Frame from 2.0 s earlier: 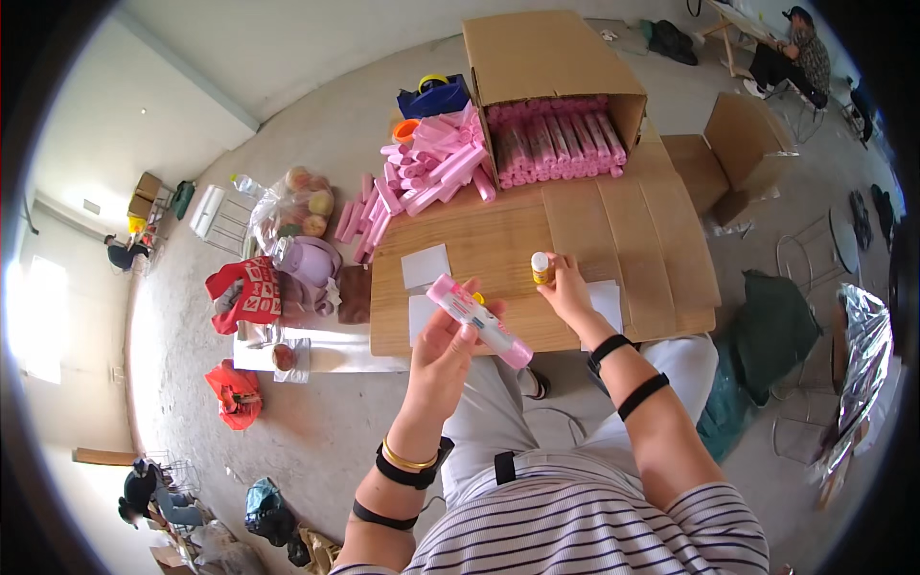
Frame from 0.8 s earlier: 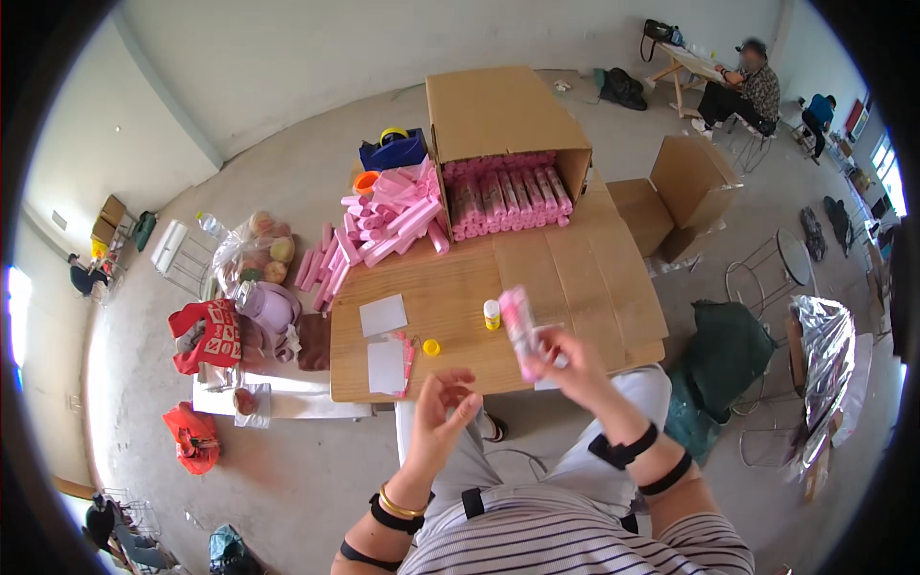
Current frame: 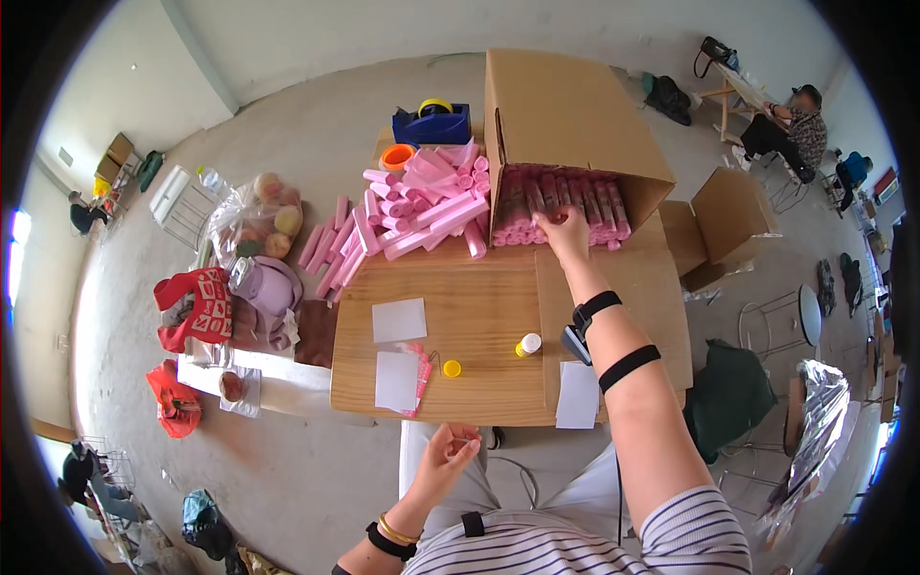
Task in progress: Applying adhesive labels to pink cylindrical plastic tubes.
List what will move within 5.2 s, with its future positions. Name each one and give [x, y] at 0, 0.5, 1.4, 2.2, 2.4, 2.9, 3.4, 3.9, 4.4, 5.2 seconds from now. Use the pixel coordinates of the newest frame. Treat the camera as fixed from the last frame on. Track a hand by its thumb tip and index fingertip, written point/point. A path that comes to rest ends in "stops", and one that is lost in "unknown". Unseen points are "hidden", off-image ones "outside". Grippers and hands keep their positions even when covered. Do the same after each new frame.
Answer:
pink plastic roll: hidden hidden [465, 273] [530, 511] [562, 537] [558, 532] [552, 506] [560, 495] [588, 463] [625, 421]
left hand: [475, 443]/[473, 433] [449, 353]/[446, 344] [446, 281]/[443, 270] [535, 529]/[535, 501] [558, 541]/[553, 512] [566, 545]/[563, 536] [544, 523]/[536, 504] [552, 507]/[546, 486] [543, 449]/[544, 454] [535, 421]/[528, 416]
right hand: [537, 214]/[550, 216] [624, 314]/[609, 335] [600, 390]/[581, 410] [589, 503]/[588, 491] [601, 530]/[598, 511] [584, 515]/[591, 507] [574, 487]/[578, 491] [579, 480]/[583, 482] [610, 477]/[613, 461] [640, 435]/[635, 424]

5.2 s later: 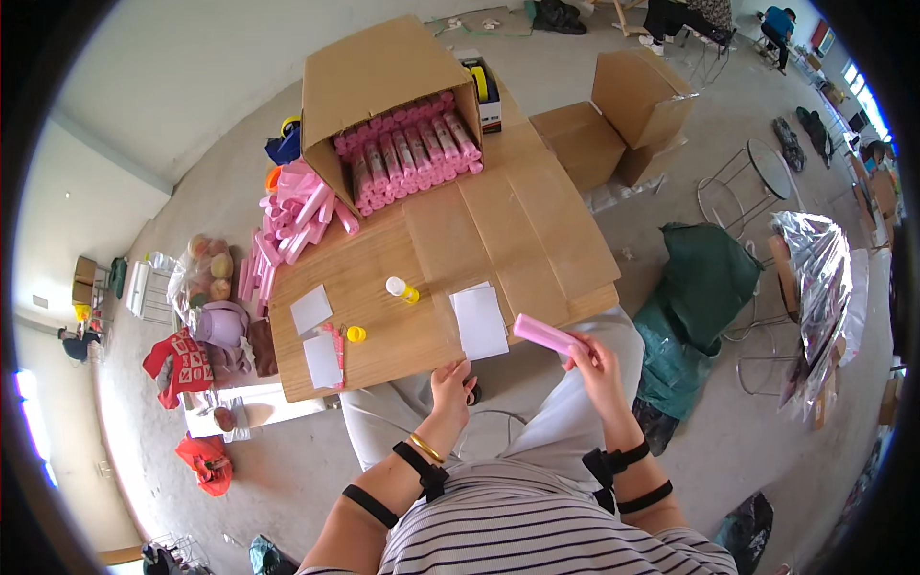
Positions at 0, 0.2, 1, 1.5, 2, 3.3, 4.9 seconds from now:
pink plastic roll: [551, 336] [545, 332] [552, 333] [506, 346] [485, 384] [467, 424] [468, 442]
white-backed printed paper label: [480, 322] [480, 322] [474, 318] [488, 360] [466, 419] [451, 437] [454, 461]
left hand: [468, 361]/[461, 359] [473, 349]/[469, 350] [469, 324]/[465, 326] [468, 364]/[475, 341] [435, 413]/[457, 378] [469, 453]/[465, 425] [454, 439]/[452, 417]
right hand: [571, 348]/[566, 337] [567, 340]/[560, 330] [573, 344]/[568, 332] [531, 361]/[527, 334] [515, 397]/[514, 375] [499, 443]/[497, 415] [497, 453]/[498, 426]

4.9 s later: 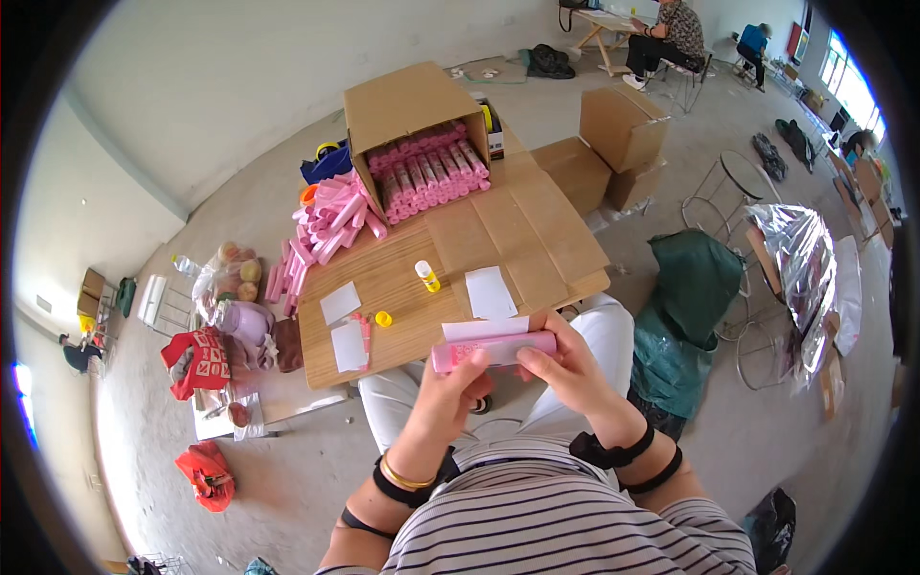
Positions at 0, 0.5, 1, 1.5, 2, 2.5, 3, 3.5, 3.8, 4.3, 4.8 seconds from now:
pink plastic roll: [494, 351] [493, 363] [489, 372] [485, 373] [481, 375] [476, 380] [477, 386] [479, 394] [488, 392] [484, 390] [468, 393]
white-backed printed paper label: [487, 342] [486, 363] [486, 375] [484, 376] [478, 378] [474, 382] [476, 389] [476, 394] [487, 393] [482, 392] [465, 395]
left hand: [483, 345]/[480, 334] [470, 367]/[467, 363] [467, 376]/[468, 371] [459, 373]/[462, 370] [451, 377]/[457, 374] [447, 380]/[450, 376] [446, 384]/[451, 379] [448, 396]/[459, 394] [474, 418]/[476, 399] [469, 399]/[470, 384] [459, 407]/[441, 384]
right hand: [520, 354]/[518, 336] [513, 360]/[516, 349] [506, 363]/[512, 357] [507, 366]/[493, 348] [502, 368]/[493, 363] [495, 367]/[487, 363] [501, 373]/[489, 372] [513, 389]/[493, 394] [527, 383]/[509, 390] [518, 394]/[504, 384] [507, 388]/[495, 371]

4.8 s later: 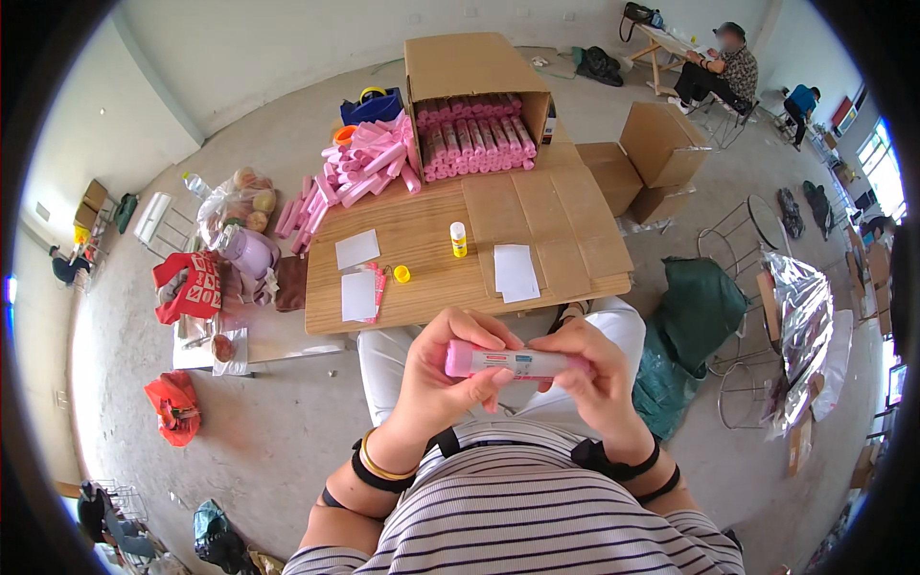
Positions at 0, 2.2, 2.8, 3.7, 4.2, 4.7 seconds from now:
pink plastic roll: [517, 362] [406, 290] [442, 328] [426, 329] [437, 340] [420, 314]
yellow glue stick: [459, 239] [476, 224] [471, 252] [501, 326] [506, 221] [473, 258]
white-backed printed paper label: [513, 364] [406, 290] [442, 328] [426, 329] [437, 340] [420, 314]
left hand: [508, 375]/[493, 347] [378, 265]/[427, 272] [412, 294]/[455, 301] [390, 301]/[441, 306] [405, 310]/[461, 317] [390, 286]/[444, 297]
right hand: [557, 363]/[544, 345] [464, 251]/[468, 240] [457, 279]/[455, 249] [471, 351]/[471, 310] [480, 243]/[483, 227] [470, 273]/[479, 264]

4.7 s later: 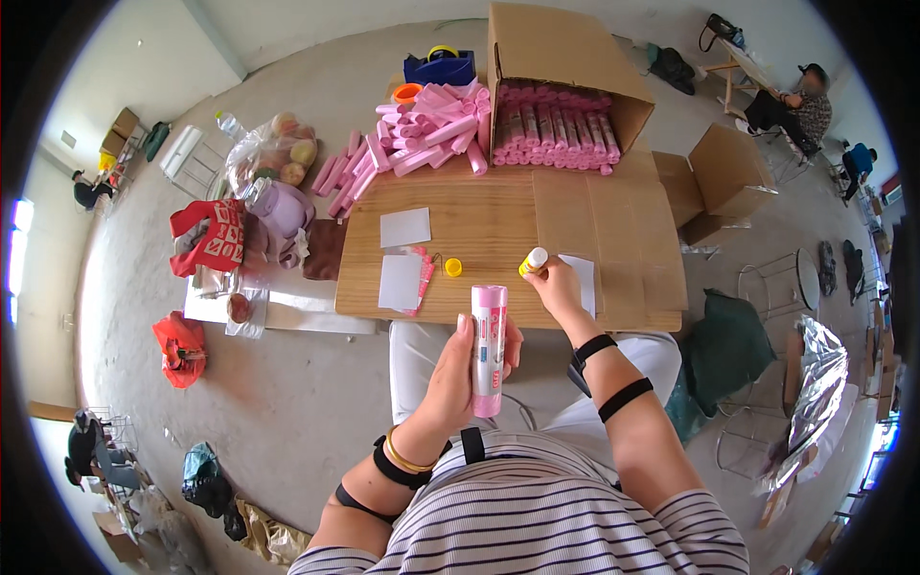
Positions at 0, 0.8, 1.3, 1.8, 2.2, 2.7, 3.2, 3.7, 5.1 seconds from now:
pink plastic roll: [487, 349] [498, 324] [876, 391] [561, 320] [549, 203] [520, 145] [504, 127] hidden hidden
white-backed printed paper label: [487, 349] [498, 326] [876, 413] [559, 323] [549, 203] [520, 141] [504, 126] hidden hidden
left hand: [458, 312]/[517, 333] [475, 305]/[507, 310] [480, 322]/[486, 312] [489, 286]/[498, 279] [536, 236]/[535, 233] [525, 154]/[516, 166] [506, 157]/[492, 128] [457, 204]/[459, 201] [476, 208]/[476, 200]
right hand: [525, 276]/[536, 267] [525, 315]/[516, 307] [864, 378]/[867, 327] [565, 326]/[564, 304] [551, 228]/[549, 217] [569, 214]/[566, 201] [591, 248]/[582, 247] [553, 153]/[560, 148] [597, 150]/[616, 134]

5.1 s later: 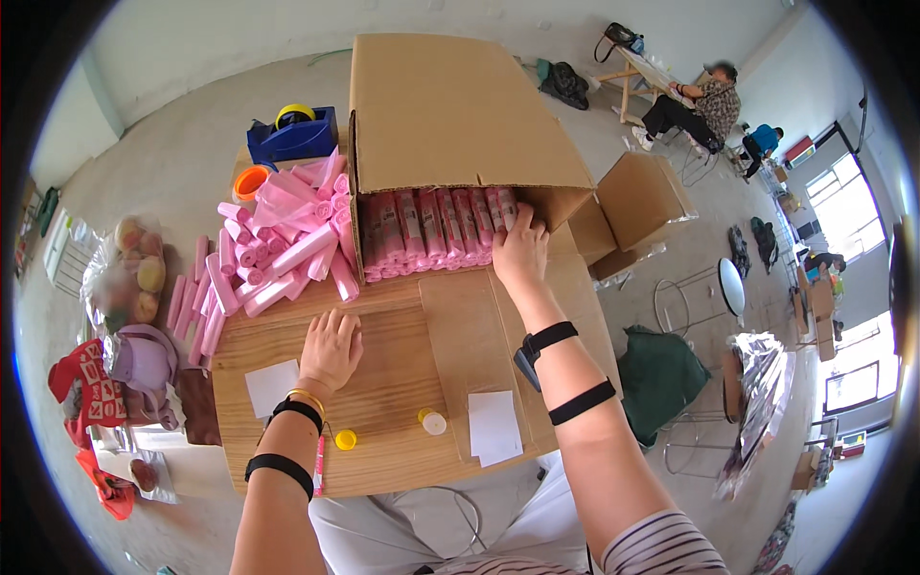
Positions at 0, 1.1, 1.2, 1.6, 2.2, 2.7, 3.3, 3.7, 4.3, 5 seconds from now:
right hand: [501, 231]/[525, 205] [485, 134]/[493, 120] [491, 136]/[499, 120] [485, 235]/[502, 206] [461, 172]/[466, 153] [433, 131]/[445, 115] [450, 187]/[468, 163] [454, 246]/[470, 213] [452, 183]/[465, 154] [422, 140]/[438, 118]

